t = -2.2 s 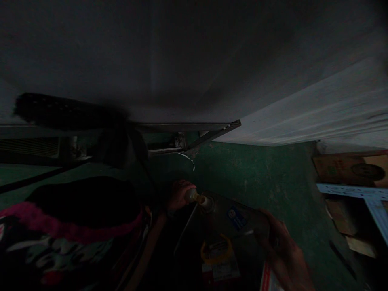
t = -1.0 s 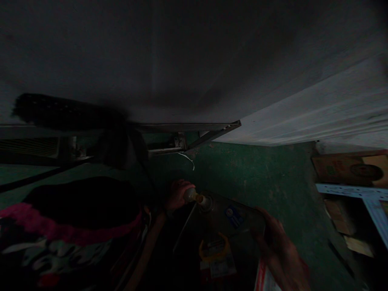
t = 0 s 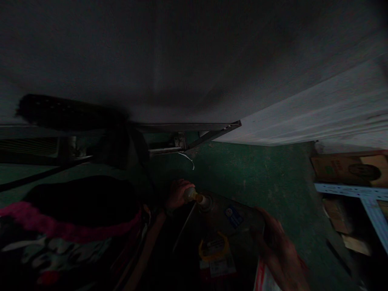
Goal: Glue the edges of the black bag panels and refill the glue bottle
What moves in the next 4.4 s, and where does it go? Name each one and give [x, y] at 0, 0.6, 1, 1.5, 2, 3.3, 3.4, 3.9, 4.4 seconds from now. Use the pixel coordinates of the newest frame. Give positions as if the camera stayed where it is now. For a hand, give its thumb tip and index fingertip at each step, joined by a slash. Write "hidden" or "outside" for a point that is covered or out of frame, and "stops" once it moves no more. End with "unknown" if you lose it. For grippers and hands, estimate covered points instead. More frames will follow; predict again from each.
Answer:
right hand: [254, 228]/[256, 211] [255, 228]/[256, 210] [255, 229]/[256, 210] [254, 226]/[255, 209] [255, 228]/[256, 211] [259, 233]/[261, 214] stops

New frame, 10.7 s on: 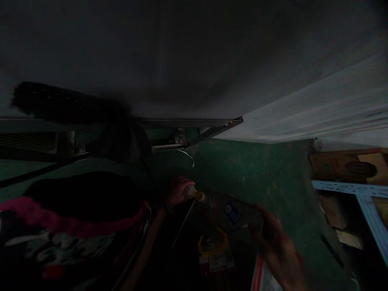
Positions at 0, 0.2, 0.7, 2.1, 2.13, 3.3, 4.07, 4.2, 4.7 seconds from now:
right hand: [254, 224]/[255, 207] [253, 224]/[255, 207] [252, 224]/[254, 207] [251, 223]/[253, 205] [251, 223]/[253, 205] [253, 224]/[255, 207] [260, 229]/[262, 212] stops

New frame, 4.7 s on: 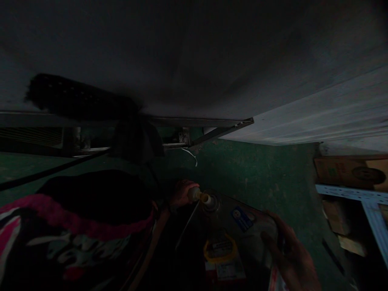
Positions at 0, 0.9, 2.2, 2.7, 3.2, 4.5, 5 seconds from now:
large metal glue can with yellow handle: [223, 247] [231, 252] [242, 266] [231, 254] [227, 251] [217, 248] [217, 249]
right hand: [265, 231]/[268, 215] [276, 237]/[278, 221] [289, 243]/[284, 221] [276, 236]/[274, 217] [271, 233]/[270, 215] [254, 230]/[255, 210] [255, 229]/[255, 210]

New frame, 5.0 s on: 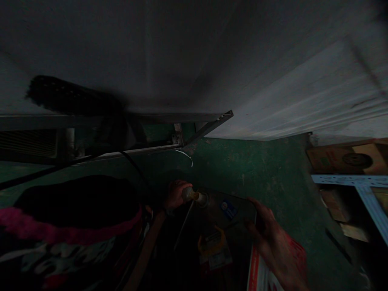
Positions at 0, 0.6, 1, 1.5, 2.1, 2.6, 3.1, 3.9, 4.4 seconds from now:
right hand: [249, 217]/[248, 200] [254, 224]/[253, 205] stops

